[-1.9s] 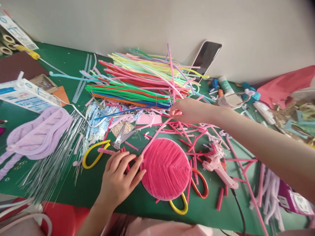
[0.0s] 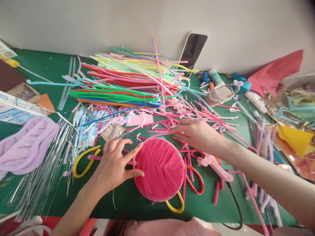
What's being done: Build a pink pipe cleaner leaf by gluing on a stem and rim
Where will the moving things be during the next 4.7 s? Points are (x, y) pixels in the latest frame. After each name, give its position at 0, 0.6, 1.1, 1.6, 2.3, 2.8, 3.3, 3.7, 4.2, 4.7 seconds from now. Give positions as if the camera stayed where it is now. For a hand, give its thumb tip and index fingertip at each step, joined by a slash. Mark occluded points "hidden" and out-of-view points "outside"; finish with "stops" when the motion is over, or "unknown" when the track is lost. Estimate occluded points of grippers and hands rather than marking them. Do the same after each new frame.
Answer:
light pink pipe cleaner: (157, 135) (160, 137) (159, 138) (161, 137) (163, 139) (163, 138) (165, 140) (167, 140) (168, 139) (172, 143)
left hand: (143, 176)/(143, 145) (142, 175)/(144, 144) (141, 173)/(145, 143) (147, 165)/(153, 137) (150, 164)/(156, 137) (151, 164)/(155, 137) (156, 161)/(162, 135) (160, 159)/(165, 139) (162, 137)/(162, 135) (173, 159)/(174, 145)
right hand: (177, 132)/(168, 133) (179, 138)/(169, 137) (178, 142)/(170, 139) (177, 144)/(170, 142) (179, 146)/(169, 142) (183, 150)/(175, 144) (183, 153)/(175, 148) (185, 155)/(176, 149) (189, 161)/(181, 155) (189, 161)/(180, 155)

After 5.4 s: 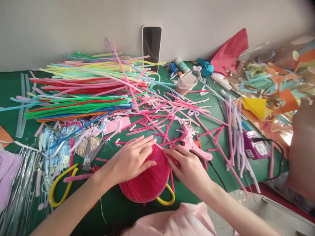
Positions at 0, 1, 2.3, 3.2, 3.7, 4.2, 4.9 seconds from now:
light pink pipe cleaner: (156, 144) (156, 143) (144, 139) (141, 139) stops
left hand: (155, 162)/(157, 147) (158, 166)/(156, 143) (120, 140)/(121, 139) (108, 170)/(115, 164) (115, 176)/(119, 164) (121, 179)/(121, 165) (117, 167)/(120, 165)
right hand: (168, 155)/(161, 151) (172, 161)/(166, 157) (174, 167)/(169, 162) (163, 153)/(157, 148) (163, 153)/(157, 147) (160, 152)/(154, 142) (147, 160)/(147, 136)

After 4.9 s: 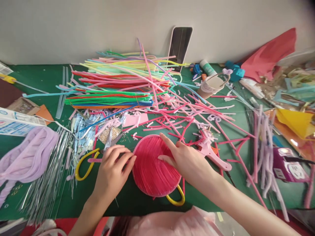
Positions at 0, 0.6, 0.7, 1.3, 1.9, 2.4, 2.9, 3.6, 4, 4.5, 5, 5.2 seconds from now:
left hand: (132, 157)/(135, 156) (132, 151)/(142, 139) (133, 151)/(142, 140) (135, 153)/(143, 140) (141, 148)/(145, 142) (153, 150)/(146, 140) (152, 150)/(149, 139) (152, 150)/(151, 138) (152, 149)/(150, 139) (154, 147)/(154, 136) stops
right hand: (160, 156)/(162, 134) (164, 150)/(165, 134) (178, 145)/(173, 134) (177, 156)/(171, 148) (168, 161)/(170, 141) (165, 164)/(169, 143) (154, 156)/(157, 135) (154, 155)/(158, 137) (163, 154)/(166, 138) stops

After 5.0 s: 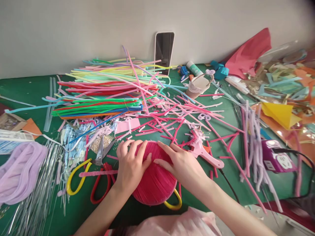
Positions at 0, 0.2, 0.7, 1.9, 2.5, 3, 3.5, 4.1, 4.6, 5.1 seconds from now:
round pink pipe cleaner leaf: (152, 173) (152, 173) (152, 179) (148, 159) (152, 156) (150, 152) (152, 152) (150, 156) (149, 156) (147, 157)
light pink pipe cleaner: (152, 141) (152, 141) (151, 146) (146, 153) (148, 148) (151, 142) (158, 143) (156, 147) (155, 147) (153, 147)
left hand: (148, 153)/(148, 142) (148, 152)/(147, 142) (142, 152)/(137, 152) (145, 155)/(145, 149) (146, 150)/(146, 143) (130, 143)/(128, 140) (141, 141)/(142, 140) (136, 144)/(141, 145) (137, 146)/(134, 142) (137, 146)/(132, 144)
right hand: (156, 160)/(158, 142) (156, 160)/(158, 142) (163, 152)/(164, 153) (147, 155)/(149, 159) (153, 152)/(150, 151) (170, 160)/(172, 142) (175, 151)/(175, 147) (230, 130)/(219, 129) (211, 139)/(205, 156) (188, 142)/(187, 144)

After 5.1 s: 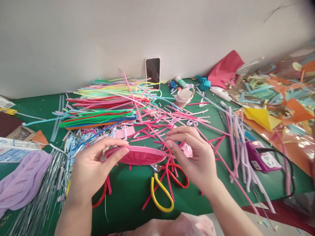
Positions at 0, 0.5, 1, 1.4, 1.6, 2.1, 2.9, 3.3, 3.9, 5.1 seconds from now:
round pink pipe cleaner leaf: (136, 156) (136, 156) (136, 156) (135, 156) (136, 157) (136, 157) (135, 157) (131, 157) (125, 119) (135, 152)
light pink pipe cleaner: (141, 148) (141, 148) (141, 149) (140, 148) (141, 148) (141, 149) (140, 148) (136, 150) (113, 76) (122, 130)
left hand: (127, 147)/(124, 145) (128, 147)/(125, 145) (129, 146)/(126, 145) (131, 148)/(128, 144) (133, 148)/(131, 147) (133, 149)/(130, 148) (130, 147)/(128, 147) (124, 152)/(124, 144) (112, 82)/(111, 87) (123, 136)/(125, 127)
right hand: (168, 142)/(166, 144) (159, 157)/(154, 154) (161, 161)/(156, 153) (159, 160)/(157, 152) (163, 158)/(161, 155) (156, 153)/(155, 154) (163, 154)/(158, 150) (153, 156)/(153, 153) (162, 119)/(154, 112) (198, 157)/(194, 148)

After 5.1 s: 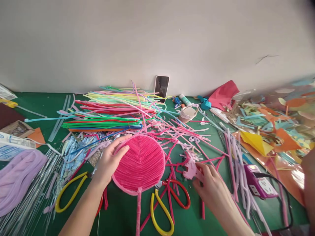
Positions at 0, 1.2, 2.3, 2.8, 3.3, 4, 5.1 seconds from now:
round pink pipe cleaner leaf: (139, 163) (140, 165) (139, 165) (139, 166) (139, 166) (135, 169) (134, 172)
light pink pipe cleaner: (129, 138) (129, 139) (127, 139) (128, 140) (128, 139) (122, 141) (118, 146)
pink hot glue gun: (192, 168) (169, 139) (164, 138) (167, 137) (170, 138) (179, 163) (177, 170)
left hand: (130, 144)/(131, 136) (132, 147)/(130, 135) (132, 147)/(129, 135) (131, 148)/(132, 138) (130, 147)/(132, 139) (122, 148)/(129, 137) (116, 141)/(128, 140)
right hand: (199, 175)/(196, 165) (159, 146)/(163, 151) (156, 146)/(155, 142) (162, 147)/(164, 148) (163, 146)/(162, 146) (184, 161)/(183, 158) (137, 137)/(138, 140)

